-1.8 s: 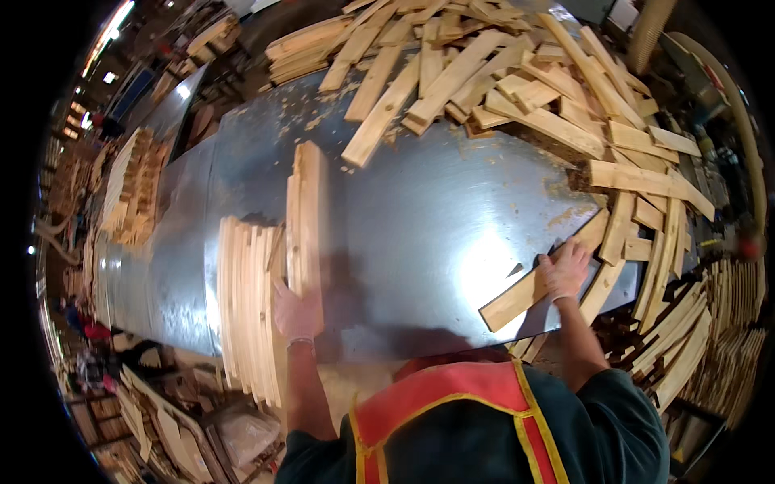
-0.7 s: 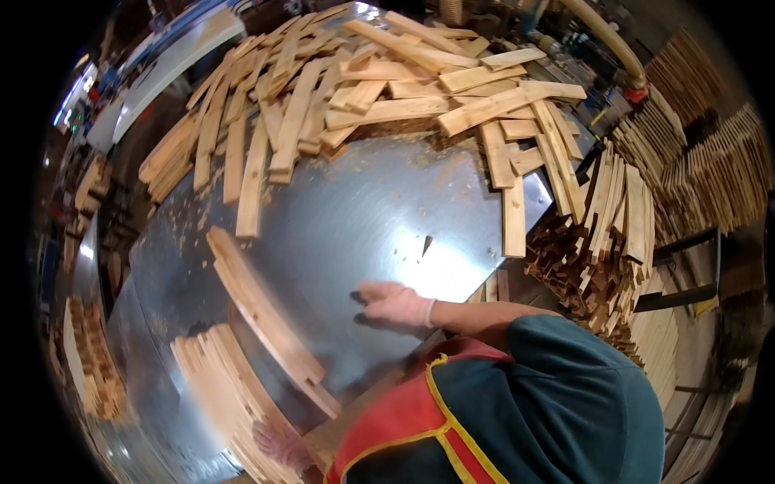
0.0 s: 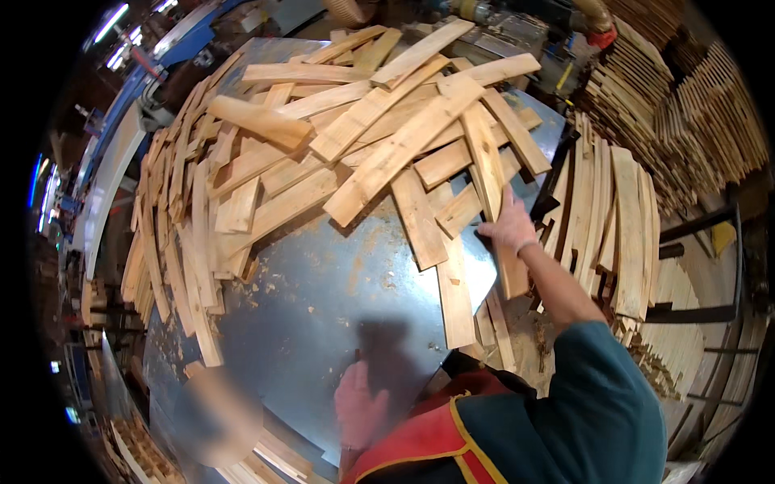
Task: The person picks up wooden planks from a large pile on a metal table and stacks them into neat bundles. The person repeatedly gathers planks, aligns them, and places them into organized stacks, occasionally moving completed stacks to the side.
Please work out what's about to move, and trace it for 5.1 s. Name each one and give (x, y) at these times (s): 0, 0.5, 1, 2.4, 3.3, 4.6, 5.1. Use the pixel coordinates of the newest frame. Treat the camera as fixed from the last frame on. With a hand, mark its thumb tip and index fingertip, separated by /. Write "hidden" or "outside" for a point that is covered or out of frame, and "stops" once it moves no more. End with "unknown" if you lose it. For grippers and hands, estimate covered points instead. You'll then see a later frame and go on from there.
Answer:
pair of wooden planks: (493, 188) (342, 343) (286, 446) hidden hidden hidden hidden
long wooden plank: hidden hidden hidden (359, 337) (318, 423) (298, 370) (264, 473)
wide wooden plank: (403, 150) (403, 150) (403, 150) (403, 150) (350, 337) (275, 348) (256, 416)
left hand: (383, 394)/(363, 362) (368, 391)/(350, 360) (305, 444)/(285, 430) (365, 380)/(326, 355) (340, 448)/(341, 443) (336, 398)/(315, 397) outside
right hand: (484, 229)/(511, 186) (356, 380)/(345, 325) (329, 458)/(316, 427) (322, 244)/(327, 226) (313, 276)/(306, 260) (305, 382)/(303, 351) (279, 418)/(269, 401)

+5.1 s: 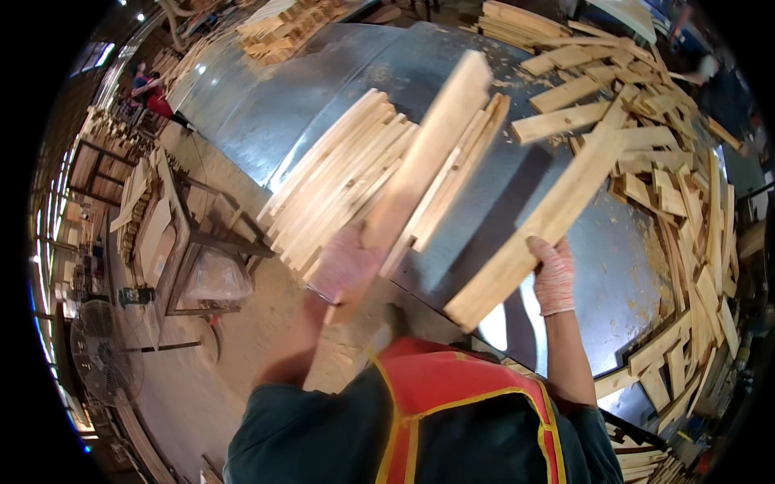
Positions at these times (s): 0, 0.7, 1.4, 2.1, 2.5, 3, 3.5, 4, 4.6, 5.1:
tied bundle of wooden planks: (333, 181) (347, 182) (360, 182) (292, 17) (326, 155) (316, 154) (287, 147) stops
wide wooden plank: (551, 218) (378, 216) hidden hidden hidden hidden hidden hidden hidden hidden
left hand: (383, 245)/(373, 229) (303, 181)/(301, 171) (327, 156)/(334, 156) (224, 65)/(245, 29) (279, 161)/(288, 142) (285, 149)/(289, 147) (246, 142)/(241, 127) (380, 186)/(390, 152) (443, 209)/(456, 177) (527, 284)/(556, 256)
right hand: (534, 239)/(540, 222) (383, 214)/(408, 212) (404, 199)/(424, 204) (367, 67)/(397, 50) (356, 204)/(371, 182) (339, 155)/(357, 157) (308, 168)/(333, 161) (424, 291)/(454, 287) (463, 399)/(488, 397) outside

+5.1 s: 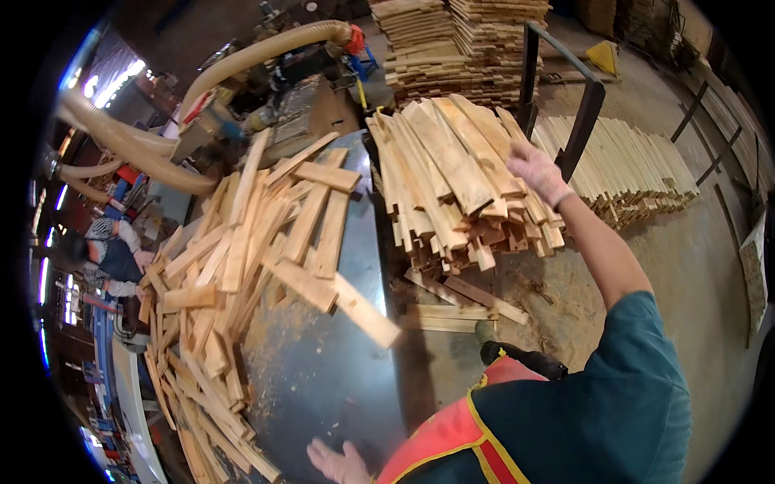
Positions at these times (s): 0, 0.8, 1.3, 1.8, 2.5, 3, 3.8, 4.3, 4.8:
armful of wooden planks: (458, 155) (451, 168) (409, 217) (341, 411) (310, 429) (330, 429) (341, 481) outside hidden
left hand: (347, 448)/(314, 442) (424, 174)/(436, 184) (384, 274)/(396, 238) (368, 439)/(342, 450) outside outside outside outside outside
right hand: (505, 165)/(509, 147) (485, 166)/(484, 167) (455, 232)/(446, 224) (369, 405)/(342, 375) (332, 457)/(303, 426) outside/(338, 473) outside/(335, 472) outside/(364, 481) (349, 428)/(338, 410)

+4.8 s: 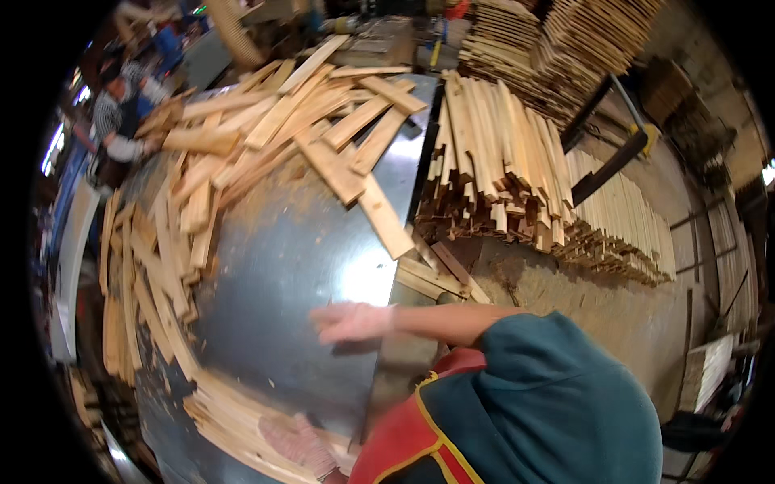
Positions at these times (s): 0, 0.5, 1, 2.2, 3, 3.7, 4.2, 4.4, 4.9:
loose bundle of wooden planks: (260, 430) (279, 338) (279, 338) (279, 338) (273, 454) (244, 392) (244, 392) hidden hidden
handful of wooden planks: hidden hidden (472, 135) (306, 294) (272, 478) hidden hidden hidden hidden
yellowish wooden planks: hidden (513, 144) (509, 138) (417, 171) (276, 408) hidden hidden hidden hidden
broad tan wooden plank: hidden hidden hidden hidden hidden (494, 141) (493, 145) (435, 152) (302, 277)
left hand: (296, 418)/(262, 418) (456, 196)/(429, 173) (495, 156)/(456, 135) (348, 340)/(286, 310) (293, 480)/outside (347, 334)/(322, 313) (477, 206)/(449, 189) (448, 175)/(436, 172) (326, 302)/(307, 291)
right hand: (324, 339)/(312, 317) (494, 164)/(514, 140) (501, 166)/(521, 147) (456, 218)/(440, 190) (301, 428)/(282, 398) (482, 160)/(499, 144) (499, 145)/(492, 147) (470, 158)/(467, 153) (474, 170)/(466, 157)

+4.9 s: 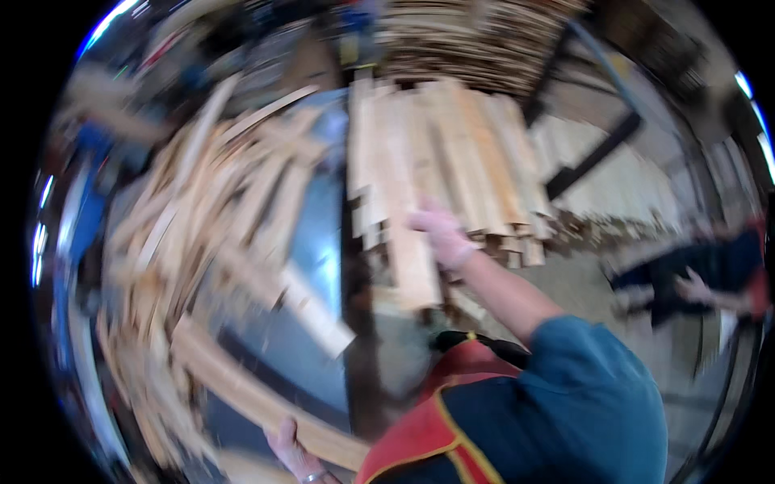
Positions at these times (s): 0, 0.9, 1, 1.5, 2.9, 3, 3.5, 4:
loose bundle of wooden planks: hidden outside outside outside outside outside outside (413, 475)
broad tan wooden plank: (260, 399) outside outside hidden hidden hidden hidden hidden
pale wooden plank: (406, 212) (290, 468) (289, 469) hidden hidden hidden hidden hidden
left hand: (287, 421)/(271, 405) outside outside outside outside outside outside outside
right hand: (407, 223)/(397, 201) (310, 476)/(288, 455) (311, 480)/(289, 457) outside/(285, 453) (288, 480)/(280, 458) outside/(279, 463) outside/(368, 462) (459, 464)/(439, 447)

